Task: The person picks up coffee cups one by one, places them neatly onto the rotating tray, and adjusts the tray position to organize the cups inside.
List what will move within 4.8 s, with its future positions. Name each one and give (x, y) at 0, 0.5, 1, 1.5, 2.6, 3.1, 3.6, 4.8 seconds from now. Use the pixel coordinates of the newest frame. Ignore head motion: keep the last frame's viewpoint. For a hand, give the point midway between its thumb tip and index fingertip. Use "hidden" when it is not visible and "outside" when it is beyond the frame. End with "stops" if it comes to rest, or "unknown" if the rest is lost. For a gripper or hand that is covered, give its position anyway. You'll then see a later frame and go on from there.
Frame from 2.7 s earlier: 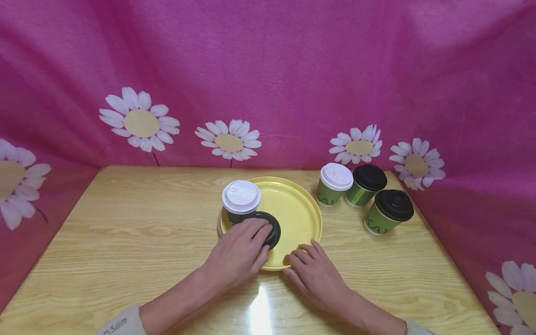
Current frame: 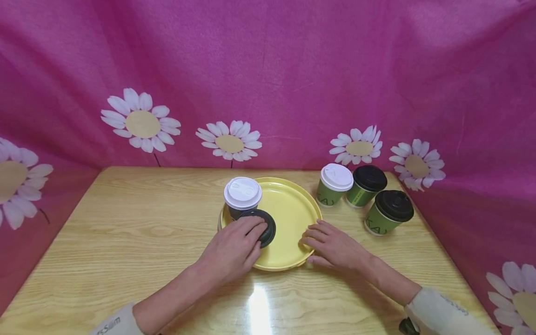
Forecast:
dark cup with white lid: (243, 198) (244, 196) (245, 194) (247, 192) (249, 190) (249, 189) stops
brown cup with black lid: (255, 232) (253, 231) (250, 228) (248, 226) (246, 224) (245, 223) stops
left hand: (267, 230) (263, 228) (259, 226) (257, 225) (254, 223) (255, 223) (274, 252) (276, 265)
right hand: (305, 246) (302, 250) (299, 252) (296, 254) (292, 257) (291, 259) (289, 259) (286, 262)

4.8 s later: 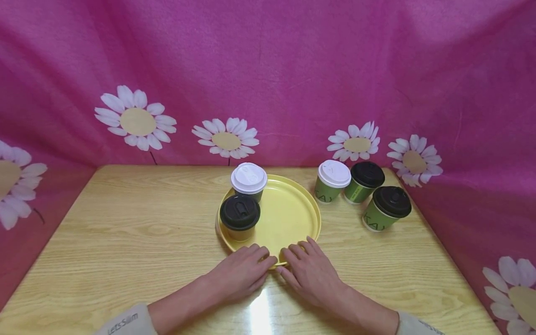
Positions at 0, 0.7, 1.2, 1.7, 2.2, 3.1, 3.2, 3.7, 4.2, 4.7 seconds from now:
right hand: (284, 259) (285, 252) (326, 210) (338, 199) (338, 193) (334, 187) (334, 186) (333, 183) (336, 179) (329, 185)

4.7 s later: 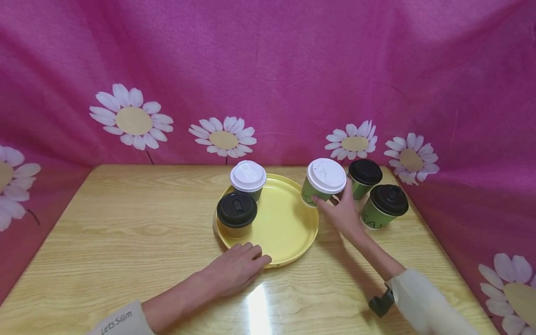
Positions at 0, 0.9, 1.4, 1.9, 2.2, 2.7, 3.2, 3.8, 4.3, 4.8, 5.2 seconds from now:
green cup with white lid: (323, 183) (292, 215) (282, 225) (279, 231) (277, 231) (276, 231) (275, 231) (273, 231) (272, 231) (269, 231) (267, 231)
right hand: (327, 184) (297, 214) (286, 225) (283, 229) (282, 229) (281, 230) (280, 231) (286, 230) (295, 231) (302, 239) (303, 242)

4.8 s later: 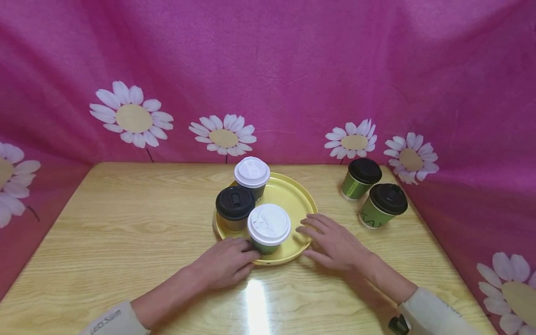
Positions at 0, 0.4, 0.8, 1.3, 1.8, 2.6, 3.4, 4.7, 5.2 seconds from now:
dark cup with white lid: (252, 179) (254, 179) (255, 178) (255, 179) (257, 179) (260, 177) (263, 177) (268, 177) (267, 177)
brown cup with black lid: (235, 207) (235, 206) (235, 206) (234, 205) (234, 203) (234, 199) (236, 196) (237, 190) (238, 190)
green cup with white lid: (269, 229) (266, 229) (265, 228) (264, 228) (262, 228) (259, 227) (256, 225) (251, 222) (250, 222)
left hand: (258, 258) (257, 257) (255, 256) (252, 254) (237, 240) (264, 229) (268, 230) (260, 226) (259, 226)
right hand: (302, 237) (302, 240) (301, 242) (301, 242) (298, 244) (294, 247) (291, 249) (285, 252) (287, 250)

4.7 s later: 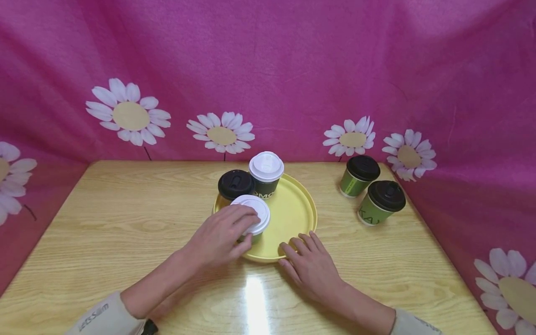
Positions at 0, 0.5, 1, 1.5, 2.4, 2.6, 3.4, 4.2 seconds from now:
left hand: (259, 224) (258, 224) (258, 224) (258, 224) (274, 238) (283, 253) (277, 254) (273, 256)
right hand: (284, 250) (286, 248) (299, 241) (301, 242) (297, 243) (296, 245) (293, 246) (312, 231)

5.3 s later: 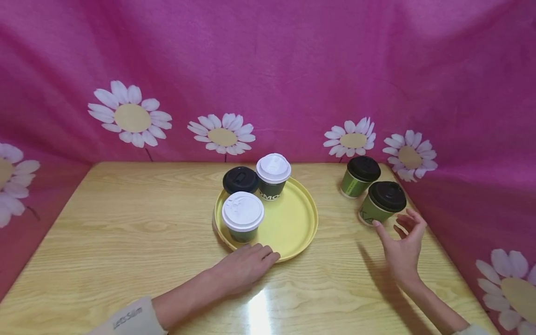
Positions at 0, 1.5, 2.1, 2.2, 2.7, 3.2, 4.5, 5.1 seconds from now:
green lettered cup with black lid: (382, 203) (381, 202) (369, 202) (364, 201) (346, 202) (327, 207) (291, 220) (286, 220)
left hand: (274, 257) (273, 258) (273, 257) (273, 257) (274, 257) (273, 257) (275, 256) (278, 244)
right hand: (389, 214) (380, 199) (367, 200) (364, 199) (345, 201) (328, 205) (293, 218) (289, 219)

